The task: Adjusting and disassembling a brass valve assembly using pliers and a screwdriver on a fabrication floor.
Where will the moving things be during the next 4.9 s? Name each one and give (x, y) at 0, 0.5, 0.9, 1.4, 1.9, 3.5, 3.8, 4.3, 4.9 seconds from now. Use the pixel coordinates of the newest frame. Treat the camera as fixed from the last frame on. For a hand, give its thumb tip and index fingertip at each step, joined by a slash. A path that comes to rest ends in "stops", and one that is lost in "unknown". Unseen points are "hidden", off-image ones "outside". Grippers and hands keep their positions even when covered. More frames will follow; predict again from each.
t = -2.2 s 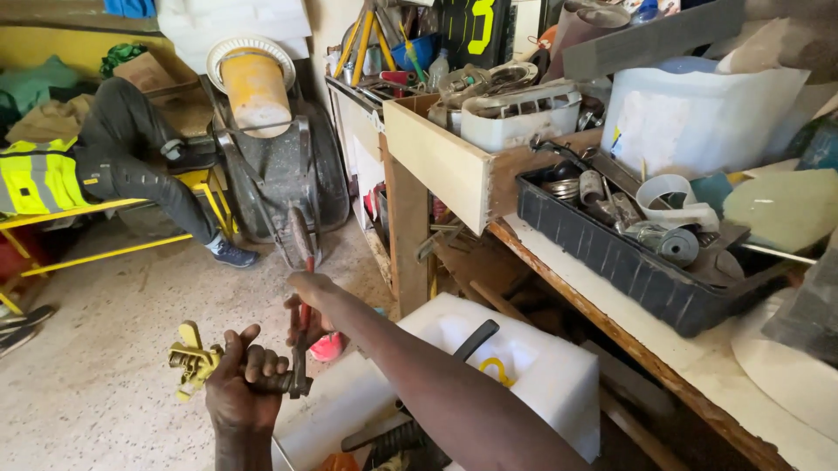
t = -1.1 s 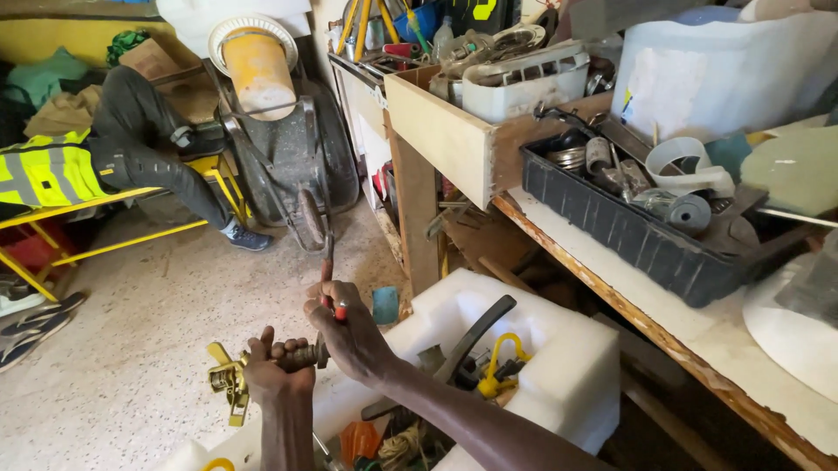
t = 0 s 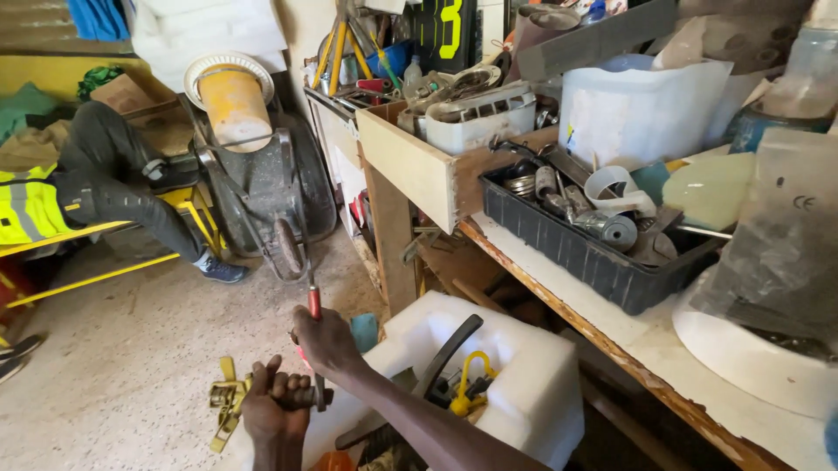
brass sprinkler valve assembly: (251, 396) (224, 402) (211, 399) (214, 402) (203, 415) (190, 428) (203, 425) (195, 424) (185, 423)
red-handled pliers: (316, 347) (309, 343) (287, 339) (282, 361) (285, 352) (238, 338) (263, 351) (179, 382) (229, 331)
left hand: (258, 366)/(278, 363) (223, 369)/(242, 366) (212, 369)/(230, 363) (225, 367)/(245, 364) (202, 377)/(219, 373) (193, 391)/(213, 380) (196, 400)/(218, 385) unknown
right hand: (298, 306)/(307, 340) (283, 311)/(289, 340) (262, 331)/(272, 357) (261, 320)/(294, 290) (267, 316)/(308, 280) (205, 303)/(217, 303) (244, 310)/(248, 324) (158, 429)/(153, 384) (194, 293)/(204, 316)

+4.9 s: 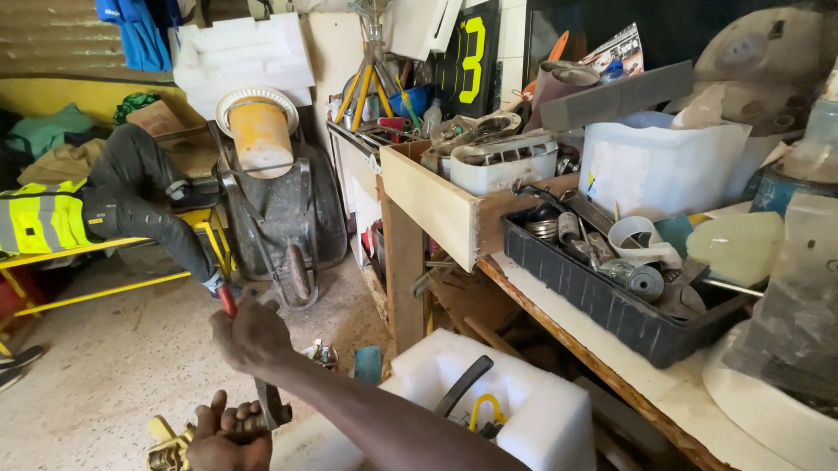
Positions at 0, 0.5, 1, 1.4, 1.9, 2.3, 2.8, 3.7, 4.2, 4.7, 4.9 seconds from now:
brass sprinkler valve assembly: (194, 442) (203, 452) outside (194, 435) (195, 445) (193, 456) outside (198, 434) (182, 460) (184, 439) (202, 408)
red-handled pliers: (249, 351) (267, 355) (206, 416) (274, 341) (273, 341) (253, 353) (206, 437) (286, 350) (245, 395) (248, 338) (274, 330)
left hand: (204, 408)/(220, 395) (210, 417)/(225, 405) (203, 411)/(217, 395) (200, 399)/(219, 387) (203, 409)/(218, 396) (202, 417)/(214, 406) (233, 415)/(233, 412) (209, 399)/(227, 391) (228, 420)/(233, 413) (189, 402)/(212, 385) (213, 372)/(234, 364)
right hand: (219, 310)/(226, 333) (238, 316)/(256, 334) (182, 451)/(196, 422) (257, 304)/(255, 324) (250, 299)/(250, 319) (222, 349)/(254, 365) (196, 441)/(196, 432) (271, 311)/(271, 329) (230, 419)/(228, 413) (217, 315)/(223, 329) (246, 292)/(256, 327)

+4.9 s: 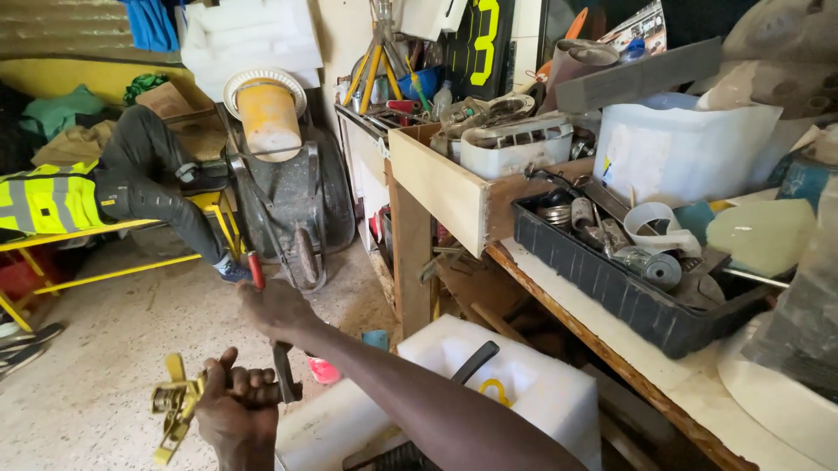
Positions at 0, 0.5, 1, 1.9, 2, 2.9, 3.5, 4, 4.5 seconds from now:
brass sprinkler valve assembly: (199, 396) (227, 346) (230, 343) (217, 365) (217, 368) (237, 377) (247, 361) (240, 392) (245, 396)
red-handled pliers: (271, 321) (293, 301) (318, 307) (298, 288) (297, 291) (317, 312) (336, 316) (312, 318) (293, 346)
left hand: (211, 360)/(231, 353) (243, 317)/(262, 315) (245, 315)/(258, 311) (234, 334)/(247, 330) (234, 335)/(248, 332) (258, 344)/(271, 338) (268, 328)/(284, 330) (270, 361)/(266, 370) (268, 359)/(272, 360)
right hand: (243, 282)/(253, 317) (264, 286)/(285, 306) (296, 281)/(302, 302) (270, 271)/(279, 290) (268, 285)/(278, 297) (302, 279)/(302, 311) (319, 280)/(328, 307) (290, 320)/(305, 327) (270, 373)/(285, 357)

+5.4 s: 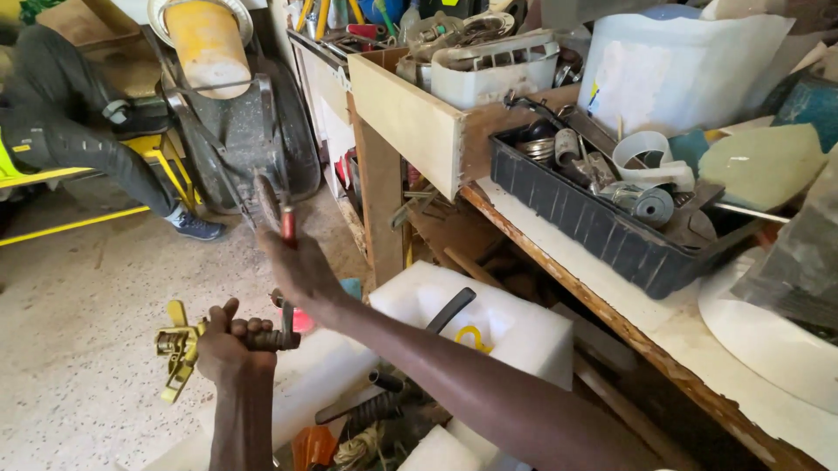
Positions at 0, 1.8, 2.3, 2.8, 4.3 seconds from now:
brass sprinkler valve assembly: (200, 343) hidden (199, 333) (223, 339) (220, 317)
red-handled pliers: (287, 268) (228, 322) (279, 274) (295, 303) (255, 315)
white foam box of tools: (409, 379) (409, 379) (409, 379) (409, 379) (483, 392)
right hand: (259, 237)/(273, 263) (235, 305)/(229, 316) (251, 231)/(254, 235) (273, 256)/(278, 287) (372, 443)/(384, 379)

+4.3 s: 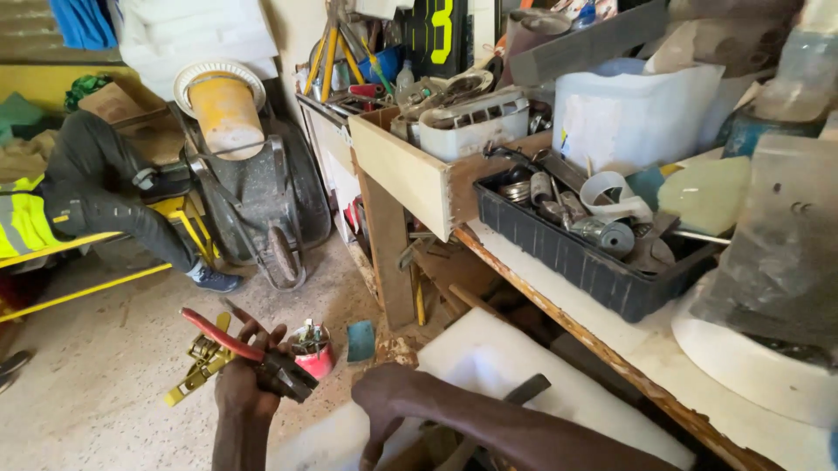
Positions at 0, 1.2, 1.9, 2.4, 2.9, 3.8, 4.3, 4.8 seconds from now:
brass sprinkler valve assembly: (227, 357) (224, 369) (230, 386) (194, 428) (167, 452) (198, 404) (134, 463) (148, 430)
red-handled pliers: (258, 353) (271, 351) (286, 370) (264, 328) (207, 363) (282, 344) (180, 380) (201, 344)
white foam box of tools: (478, 419) (445, 414) stops
left hand: (263, 332)/(258, 321) (261, 353)/(266, 355) (270, 360)/(265, 345) (207, 387)/(206, 390) (236, 412)/(229, 410) (224, 363)/(227, 357) (207, 404)/(213, 401) (175, 386)/(176, 385)
right hand: (364, 469)/(379, 409) (244, 347)/(243, 344) (284, 309)/(312, 334) (255, 301)/(248, 327) (186, 402)/(214, 365) (256, 317)/(264, 337) (158, 415)/(177, 395) (164, 323)/(185, 356)

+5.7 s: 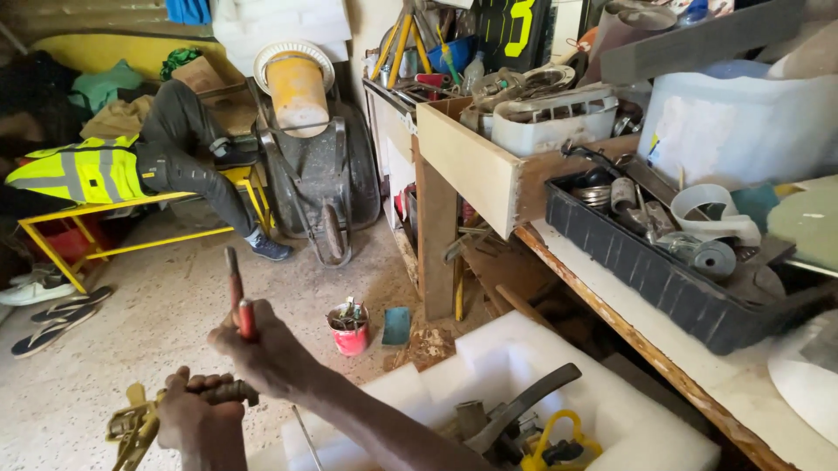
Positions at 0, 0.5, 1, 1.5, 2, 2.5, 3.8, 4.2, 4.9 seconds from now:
brass sprinkler valve assembly: (153, 416) (168, 397) (233, 346) (163, 421) (208, 361) (169, 404) (193, 369) (182, 362) (163, 418)
red-handled pliers: (244, 321) (249, 321) (318, 330) (255, 331) (308, 295) (275, 317) (299, 320) (299, 318) (237, 359)
left hand: (176, 375)/(183, 372) (200, 355)/(216, 353) (262, 322)/(277, 314) (191, 378)/(186, 394) (233, 323)/(246, 315) (189, 366)/(191, 362) (221, 334)/(235, 327) (214, 328)/(230, 320) (222, 399)/(201, 377)
right hand: (210, 340)/(238, 356) (225, 320)/(238, 342) (310, 285)/(307, 308) (228, 351)/(258, 359) (286, 254)/(286, 286) (256, 281)/(255, 306) (285, 282)/(285, 303) (289, 270)/(284, 290) (217, 376)/(226, 364)

